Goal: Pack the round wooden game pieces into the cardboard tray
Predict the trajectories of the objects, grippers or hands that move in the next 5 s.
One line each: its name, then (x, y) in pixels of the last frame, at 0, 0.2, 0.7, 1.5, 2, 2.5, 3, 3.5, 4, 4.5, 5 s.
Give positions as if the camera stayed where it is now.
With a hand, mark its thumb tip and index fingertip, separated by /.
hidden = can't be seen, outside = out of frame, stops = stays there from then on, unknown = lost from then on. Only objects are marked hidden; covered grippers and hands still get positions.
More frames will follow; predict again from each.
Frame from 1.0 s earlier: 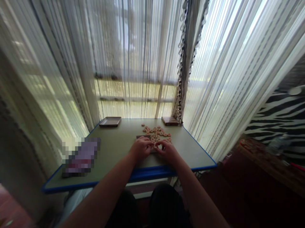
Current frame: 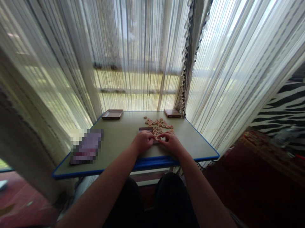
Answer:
round wooden game piece: hidden hidden hidden hidden hidden hidden (159, 125) (156, 122) (149, 129) stops
left hand: (152, 140)/(157, 140) (152, 140)/(157, 141) (152, 140)/(156, 141) (147, 118)/(148, 118) (148, 119)/(149, 119) (147, 119)/(147, 121) (145, 118)/(146, 121) (148, 120)/(148, 117) (145, 122)/(146, 124) (148, 126)/(146, 129) (149, 129)/(148, 130)
right hand: (159, 141)/(158, 138) (159, 141)/(158, 138) (160, 140)/(159, 137) (156, 121)/(154, 120) (157, 124)/(156, 125) (157, 127)/(157, 126) (159, 127)/(158, 127) (156, 123)/(155, 120) (150, 131)/(148, 130) (151, 131)/(149, 131) (151, 126)/(151, 126)

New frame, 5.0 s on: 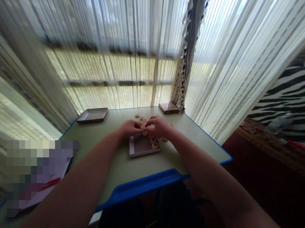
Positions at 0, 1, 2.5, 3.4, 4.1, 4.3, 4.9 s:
left hand: (144, 132)/(142, 132) (147, 134)/(143, 133) (150, 131)/(142, 132) (149, 129)/(141, 132) (144, 124)/(140, 128) (143, 122)/(141, 123) (166, 129)/(166, 124)
right hand: (146, 129)/(145, 128) (150, 128)/(149, 125) (153, 131)/(152, 128) (154, 127)/(152, 128) (159, 129)/(158, 128) (160, 123)/(159, 123) (172, 136)/(172, 133)

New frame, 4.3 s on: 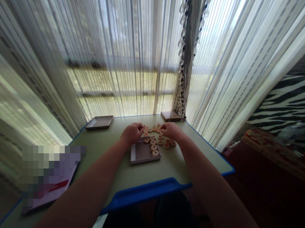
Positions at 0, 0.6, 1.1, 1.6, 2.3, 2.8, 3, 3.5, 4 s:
left hand: (144, 129)/(143, 130) (166, 136)/(165, 132) (163, 140)/(161, 138) (165, 144)/(163, 142) (147, 130)/(149, 129) (148, 133)/(149, 131) (148, 132)/(148, 130) (146, 131)/(147, 130) (147, 133)/(149, 132)
right hand: (161, 131)/(160, 131) (173, 144)/(172, 141) (172, 146)/(171, 143) (171, 147)/(172, 141) (172, 147)/(172, 141) (177, 142)/(173, 137) (169, 138)/(165, 133) (165, 136)/(162, 135) (162, 138)/(161, 134)

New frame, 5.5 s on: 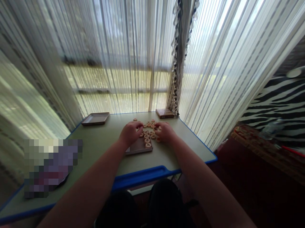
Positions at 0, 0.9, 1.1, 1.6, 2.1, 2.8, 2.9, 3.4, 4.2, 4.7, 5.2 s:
round wooden game piece: (155, 129) (148, 127) (147, 127) (147, 126) (149, 126) (146, 128) (145, 129) (143, 129) (138, 128) (137, 127) (138, 130)
left hand: (143, 127)/(144, 127) (147, 128)/(147, 127) (147, 129)/(147, 127) (148, 130)/(146, 125) (149, 130)/(149, 125) (147, 131)/(147, 127) (147, 131)/(146, 127) (142, 132)/(144, 128) (137, 130)/(139, 127) (139, 130)/(139, 128) (138, 133)/(140, 130)
right hand: (156, 131)/(154, 127) (149, 132)/(149, 127) (148, 131)/(148, 128) (149, 128)/(148, 125) (151, 126)/(152, 123) (148, 131)/(149, 127) (147, 132)/(147, 127) (144, 132)/(145, 130) (140, 130)/(141, 128) (139, 130)/(140, 128) (140, 133)/(140, 131)

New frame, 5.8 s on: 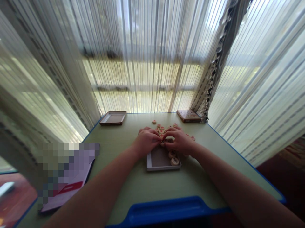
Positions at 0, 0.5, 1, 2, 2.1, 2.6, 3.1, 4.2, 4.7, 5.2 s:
round wooden game piece: hidden hidden hidden hidden hidden (180, 131) (177, 132) (161, 145) (160, 149) (161, 147)
left hand: (161, 142)/(162, 141) (158, 140)/(160, 140) (158, 137)/(159, 136) (154, 133)/(156, 132) (155, 133)/(157, 132) (153, 133)/(155, 132) (150, 133)/(151, 131) (159, 156)/(159, 146) (161, 157)/(161, 149) (160, 154)/(162, 147)
right hand: (164, 144)/(163, 141) (164, 144)/(164, 140) (171, 133)/(168, 125) (172, 128)/(170, 125) (171, 129)/(170, 127) (181, 127)/(177, 126) (177, 131)/(178, 131) (166, 151)/(168, 139) (162, 156)/(162, 144) (164, 154)/(160, 144)

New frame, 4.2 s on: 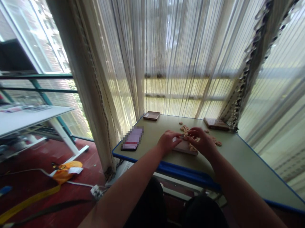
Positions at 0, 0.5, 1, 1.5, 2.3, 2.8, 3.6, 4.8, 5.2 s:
round wooden game piece: (185, 135) (184, 137) (185, 137) (182, 143) (184, 142) (185, 142) stops
left hand: (183, 141)/(184, 136) (184, 141)/(185, 138) (183, 140)/(185, 137) (184, 143)/(182, 142) (185, 143)/(183, 142) (187, 144)/(185, 144) (187, 144)/(185, 142) stops
right hand: (188, 138)/(191, 131) (185, 140)/(186, 134) (186, 140)/(185, 134) (196, 136)/(194, 134) (190, 141)/(187, 141) (190, 144)/(185, 145) (192, 145)/(187, 143) (193, 139)/(191, 140) (194, 134)/(194, 137)

